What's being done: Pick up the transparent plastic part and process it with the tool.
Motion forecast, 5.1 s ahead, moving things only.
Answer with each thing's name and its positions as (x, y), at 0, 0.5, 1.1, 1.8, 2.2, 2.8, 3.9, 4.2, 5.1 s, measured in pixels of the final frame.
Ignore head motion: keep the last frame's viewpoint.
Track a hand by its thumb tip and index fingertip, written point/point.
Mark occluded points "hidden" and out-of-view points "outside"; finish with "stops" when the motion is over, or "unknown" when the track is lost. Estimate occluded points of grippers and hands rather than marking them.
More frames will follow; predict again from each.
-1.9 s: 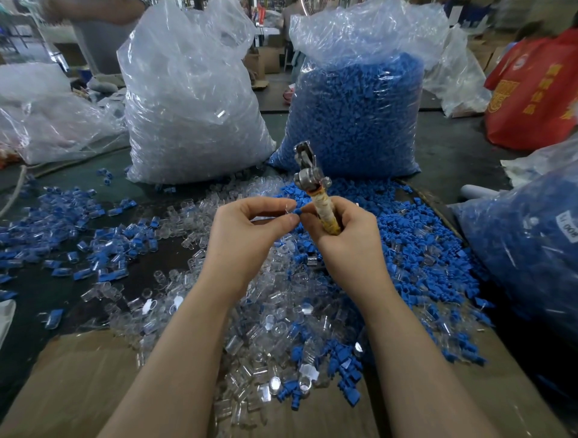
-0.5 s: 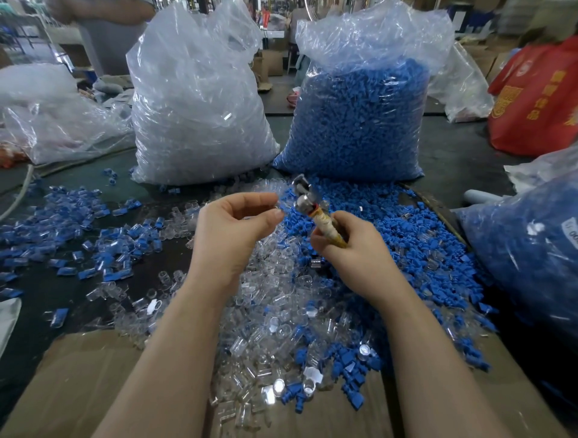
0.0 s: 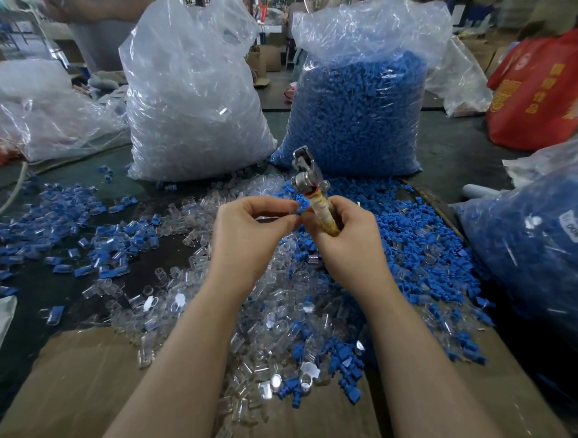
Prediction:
metal pliers with yellow taped handle: (315, 193) (319, 201) (306, 220) (306, 224) (310, 217) (324, 218) (314, 228) (319, 216) (333, 193)
small transparent plastic part: (297, 212) (275, 193) (279, 199) (280, 202) (248, 196) hidden hidden hidden hidden
small transparent plastic part: hidden hidden hidden hidden hidden hidden hidden (243, 249) (276, 220)
left hand: (297, 220)/(297, 206) (282, 207)/(276, 195) (278, 210)/(273, 196) (279, 212)/(276, 201) (249, 204)/(244, 193) (115, 219)/(133, 210) (238, 251)/(242, 243) (245, 251)/(251, 243) (279, 220)/(275, 213)
right hand: (301, 213)/(316, 229) (306, 228)/(314, 230) (301, 247)/(310, 239) (322, 256)/(314, 246) (320, 242)/(321, 234) (341, 233)/(339, 233) (328, 240)/(335, 239) (323, 228)/(331, 231) (317, 213)/(322, 219)

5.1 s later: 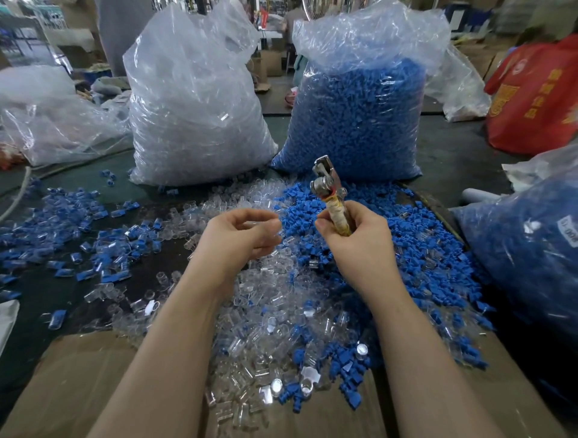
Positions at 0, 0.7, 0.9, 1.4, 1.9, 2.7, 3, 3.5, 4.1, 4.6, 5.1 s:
metal pliers with yellow taped handle: (332, 198) (331, 193) (330, 193) (320, 199) (316, 202) (316, 214) (307, 226) (310, 229) (310, 224) (329, 224) (313, 241)
small transparent plastic part: (275, 225) (290, 220) (289, 216) (292, 216) (292, 217) (280, 204) (278, 201) (283, 206) (265, 206) hidden hidden
left hand: (278, 225)/(275, 218) (296, 232)/(294, 213) (295, 230)/(294, 209) (295, 229)/(295, 211) (295, 228)/(294, 212) (284, 218)/(280, 200) (283, 216)/(277, 195) (283, 217)/(277, 193) (261, 212)/(266, 200) (113, 234)/(135, 222) (234, 225)/(236, 222)
right hand: (317, 218)/(322, 224) (304, 215)/(310, 218) (304, 215)/(310, 220) (301, 218)/(309, 224) (299, 222)/(302, 223) (306, 238)/(309, 238) (302, 251)/(307, 247) (316, 260)/(310, 252) (316, 248)/(315, 241) (344, 237)/(340, 234) (323, 251)/(332, 251)

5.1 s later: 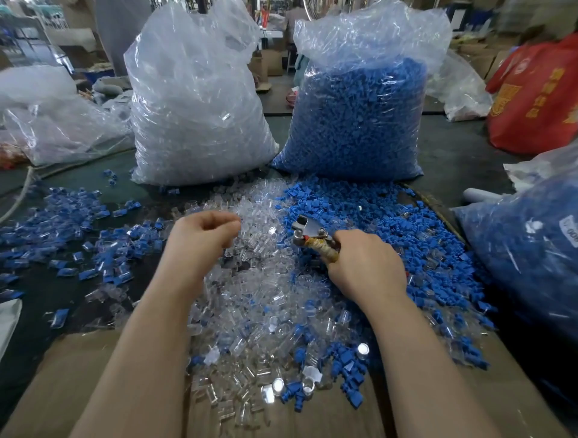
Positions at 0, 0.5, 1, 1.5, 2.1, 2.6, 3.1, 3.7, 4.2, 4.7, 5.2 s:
metal pliers with yellow taped handle: (316, 240) (312, 248) (317, 224) (334, 202) (336, 200) (323, 206) (319, 208) (326, 204) (326, 205) (315, 227) (314, 229)
small transparent plastic part: hidden hidden (268, 231) (288, 217) (287, 213) (293, 220) (295, 225) (299, 222) (294, 215) (285, 204) (284, 206)
left hand: (237, 225)/(240, 221) (248, 258)/(249, 250) (270, 238)/(262, 227) (292, 229)/(283, 214) (294, 226)/(289, 205) (299, 233)/(298, 213) (299, 235)/(301, 214) (304, 228)/(302, 215) (297, 225)/(295, 211) (287, 216)/(280, 197) (286, 219)/(279, 197)
right hand: (326, 251)/(335, 251) (330, 260)/(338, 261) (324, 240)/(333, 235) (316, 214)/(317, 220) (309, 219)/(311, 215) (301, 226)/(309, 229) (301, 228)/(311, 232) (307, 224)/(310, 226) (311, 222)/(313, 228) (309, 246)/(313, 245) (315, 250)/(312, 246)

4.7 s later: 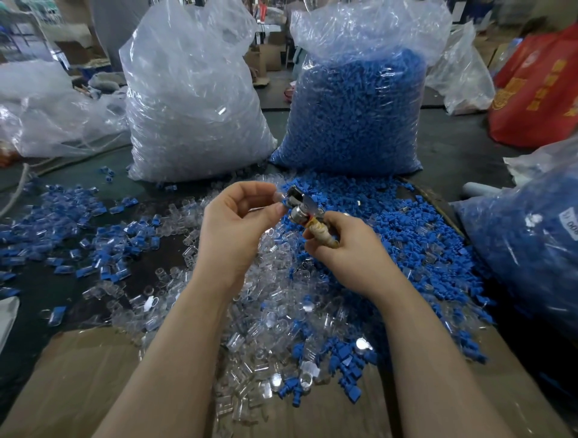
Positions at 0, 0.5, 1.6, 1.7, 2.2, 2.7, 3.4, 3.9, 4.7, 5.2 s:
metal pliers with yellow taped handle: (312, 221) (311, 224) (311, 225) (311, 225) (310, 226) (319, 220) (310, 228) (300, 207) (307, 228) (302, 216)
small transparent plastic part: (282, 199) (281, 201) (285, 206) (285, 206) (284, 207) (170, 213) hidden hidden hidden hidden
left hand: (284, 210)/(277, 191) (283, 214)/(276, 192) (288, 215)/(278, 188) (287, 215)/(279, 188) (285, 215)/(277, 188) (166, 207)/(171, 205) (317, 211)/(308, 227) (291, 192)/(292, 210) (261, 246)/(257, 235) (269, 239)/(257, 238)
right hand: (307, 241)/(311, 240) (313, 245)/(310, 241) (317, 253)/(307, 237) (319, 254)/(307, 235) (325, 250)/(307, 236) (329, 241)/(323, 229) (323, 247)/(323, 231) (330, 240)/(325, 217) (320, 243)/(335, 243) (315, 237)/(328, 241)

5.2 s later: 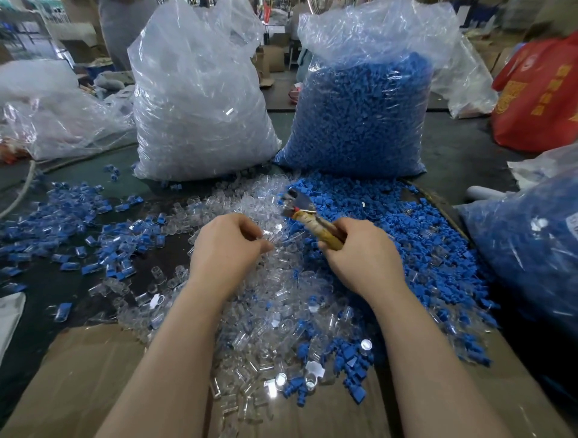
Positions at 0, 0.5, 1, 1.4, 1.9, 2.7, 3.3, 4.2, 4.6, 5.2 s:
metal pliers with yellow taped handle: (307, 218) (303, 220) (326, 179) (319, 183) (320, 181) (321, 181) (318, 191) (312, 191) (314, 200) (303, 214)
small transparent plastic part: (265, 239) (272, 229) (289, 223) (296, 222) (301, 218) (299, 210) (285, 203) (302, 216) (273, 192) (271, 187)
left hand: (274, 240)/(262, 239) (276, 230)/(272, 224) (298, 231)/(289, 220) (303, 230)/(299, 221) (305, 228)/(305, 211) (298, 215)/(301, 203) (285, 207)/(285, 198) (298, 220)/(306, 210) (277, 200)/(270, 188) (275, 196)/(269, 179)
right hand: (319, 239)/(333, 243) (312, 243)/(326, 246) (312, 219)/(312, 209) (310, 220)/(312, 220) (311, 217)/(306, 216) (310, 216)/(309, 217) (311, 227)/(314, 228) (308, 223)/(308, 225) (305, 237)/(311, 229) (305, 252)/(307, 239)

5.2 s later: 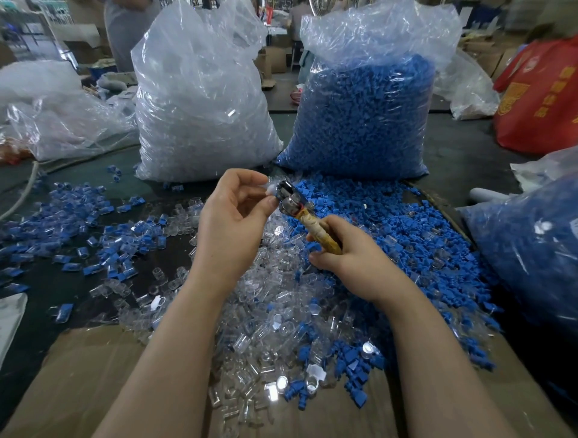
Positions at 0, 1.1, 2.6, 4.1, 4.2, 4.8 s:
metal pliers with yellow taped handle: (304, 216) (309, 219) (312, 230) (330, 188) stops
small transparent plastic part: hidden hidden (260, 247) (300, 220) stops
left hand: (276, 198)/(271, 181) (268, 203)/(274, 188) (258, 244)/(264, 242) (302, 226)/(311, 213) (301, 226)/(311, 214) (309, 220)/(322, 208)
right hand: (306, 254)/(309, 241) (327, 253)/(325, 238) (333, 248)/(341, 246) (312, 215)/(313, 212) (310, 215)/(311, 215) (310, 214)/(307, 215)

